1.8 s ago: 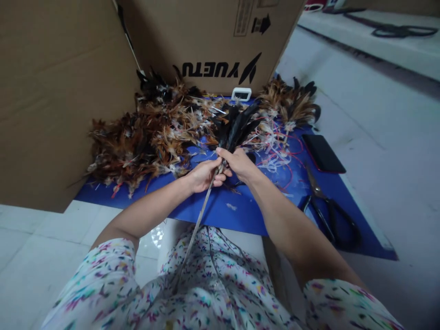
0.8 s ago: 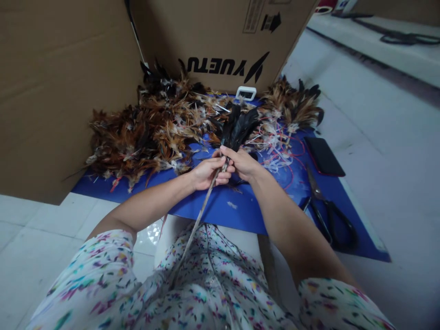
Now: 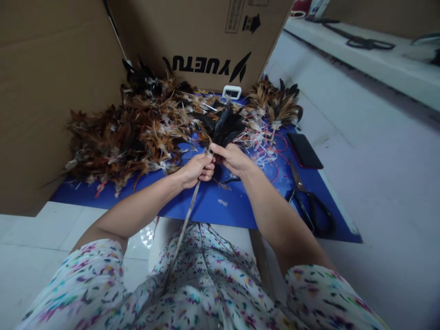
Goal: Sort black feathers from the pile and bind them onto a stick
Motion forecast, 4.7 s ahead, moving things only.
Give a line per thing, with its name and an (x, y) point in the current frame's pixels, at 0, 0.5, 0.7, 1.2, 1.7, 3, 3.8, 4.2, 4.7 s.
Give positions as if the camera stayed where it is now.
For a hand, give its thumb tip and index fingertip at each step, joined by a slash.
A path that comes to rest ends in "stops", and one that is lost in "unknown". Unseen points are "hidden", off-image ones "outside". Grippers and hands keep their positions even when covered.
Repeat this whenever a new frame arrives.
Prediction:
stick with black feathers: (198, 184) (201, 185) (202, 184) (200, 185) (203, 185) (200, 186) (199, 185) (189, 178) (180, 167)
left hand: (215, 153)/(213, 161) (213, 153)/(219, 161) (214, 154)/(223, 161) (215, 152)/(215, 160) (214, 153)/(221, 162) (214, 151)/(216, 159) (216, 155)/(211, 160) (202, 138)/(200, 145) (182, 128)/(182, 133)
right hand: (209, 146)/(212, 153) (207, 148)/(215, 155) (211, 147)/(217, 156) (213, 140)/(216, 156) (208, 146)/(217, 155) (206, 142)/(212, 154) (204, 145)/(213, 157) (221, 128)/(218, 140) (231, 123)/(232, 119)

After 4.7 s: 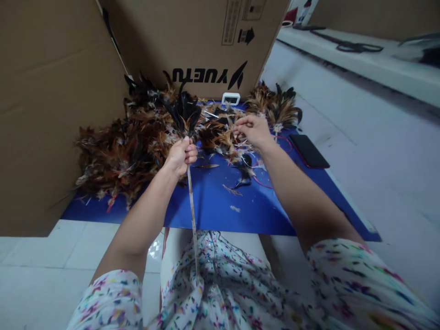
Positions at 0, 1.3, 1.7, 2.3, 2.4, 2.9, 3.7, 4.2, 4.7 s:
stick with black feathers: (189, 176) hidden (196, 181) (196, 179) (196, 179) stops
small tuft of black feathers: hidden (142, 96) (144, 91) (151, 107) (151, 118) (133, 54) (214, 103) (208, 122) (209, 124)
right hand: (236, 129)/(236, 126) (149, 115)/(150, 111) (155, 90)/(152, 92) (166, 105)/(163, 104) (168, 116)/(165, 113) (170, 99)/(167, 99) (198, 133)/(208, 134) (198, 154)/(206, 152) (201, 155)/(204, 154)

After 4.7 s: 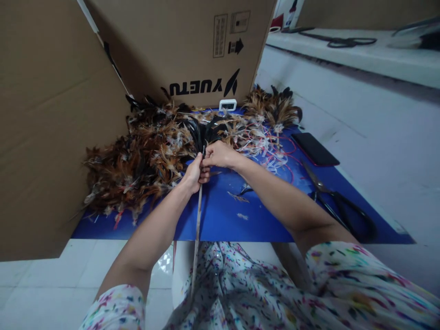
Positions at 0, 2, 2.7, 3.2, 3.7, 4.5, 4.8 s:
short red string: hidden hidden hidden hidden (169, 130) (214, 111) (238, 118)
left hand: (200, 152)/(208, 165) (204, 155)/(208, 165) (206, 157)/(207, 166) (210, 161)/(209, 169) (213, 159)/(211, 168) (210, 158)/(210, 169) (207, 156)/(207, 167)

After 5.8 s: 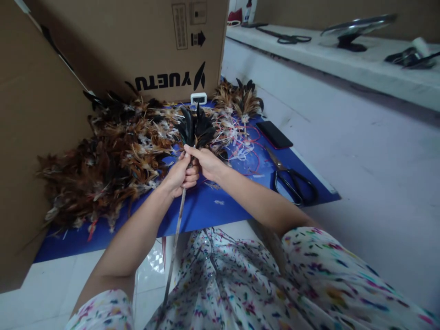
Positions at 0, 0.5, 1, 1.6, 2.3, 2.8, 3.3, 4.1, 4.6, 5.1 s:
long red string: hidden hidden hidden hidden (239, 172) (280, 129) (319, 95) (242, 126) (249, 143) hidden
left hand: (192, 148)/(194, 164) (193, 158)/(195, 160) (196, 160)/(202, 164) (193, 155)/(193, 162) (184, 153)/(188, 158) (187, 153)/(188, 159) (190, 153)/(189, 160) (196, 155)/(192, 164) stops
right hand: (180, 144)/(183, 158) (189, 143)/(189, 157) (188, 142)/(188, 159) (192, 137)/(194, 150) (243, 174)/(244, 176) (295, 122)/(304, 126) (395, 59)/(402, 61) (245, 102)/(249, 107) (283, 130)/(277, 127) (233, 129)/(234, 131)

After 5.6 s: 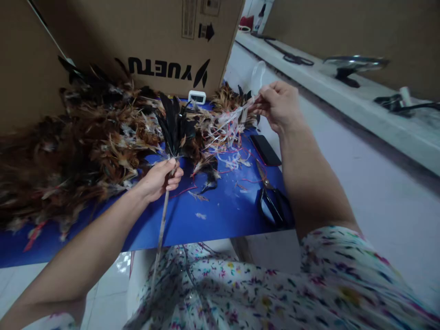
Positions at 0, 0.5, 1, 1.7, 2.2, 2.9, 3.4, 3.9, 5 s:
stick with black feathers: (167, 194) (166, 194) (166, 194) (167, 195) (167, 196) (166, 196) (171, 204) (169, 202) (166, 196)
long red string: hidden hidden hidden hidden (238, 134) (233, 99) (194, 181) (226, 176) (210, 153)
white string: (241, 110) (286, 92) (289, 111) (245, 158) stops
left hand: (180, 159)/(176, 168) (179, 159)/(175, 168) (180, 159)/(176, 168) (181, 160)/(177, 169) (182, 159)/(176, 169) (180, 159)/(176, 168) (190, 165)/(185, 176) (188, 164)/(178, 175) (176, 157)/(175, 165)
right hand: (254, 86)/(260, 94) (312, 75)/(325, 64) (326, 90)/(346, 77) (248, 117)/(252, 125) (237, 107)/(241, 110) (261, 92)/(261, 102) (196, 182)/(196, 184) (234, 139)/(233, 143) (226, 165)/(228, 164)

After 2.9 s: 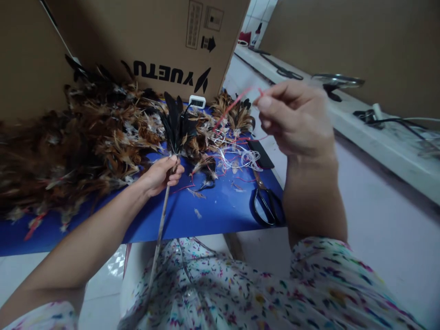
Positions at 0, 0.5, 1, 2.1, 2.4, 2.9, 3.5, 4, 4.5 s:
stick with black feathers: (167, 192) (172, 199) (170, 196) (167, 191) (165, 191) (167, 196) (166, 196) (167, 199) (172, 200)
long red string: (234, 104) (194, 179) (223, 176) (209, 153) (208, 155) (202, 161) (192, 164) stops
left hand: (181, 157)/(177, 165) (191, 163)/(186, 173) (190, 161)/(179, 171) (177, 156)/(177, 163) (174, 154)/(174, 161) (184, 158)/(179, 167) (183, 157)/(177, 166) (190, 160)/(180, 170) (199, 162)/(185, 171)
right hand: (257, 99)/(257, 108) (196, 179)/(196, 181) (231, 142)/(231, 145) (224, 163)/(226, 164) (228, 167)/(228, 167) (219, 167)/(221, 168) (197, 166)/(195, 161) (194, 167)/(194, 170) (200, 161)/(198, 164)

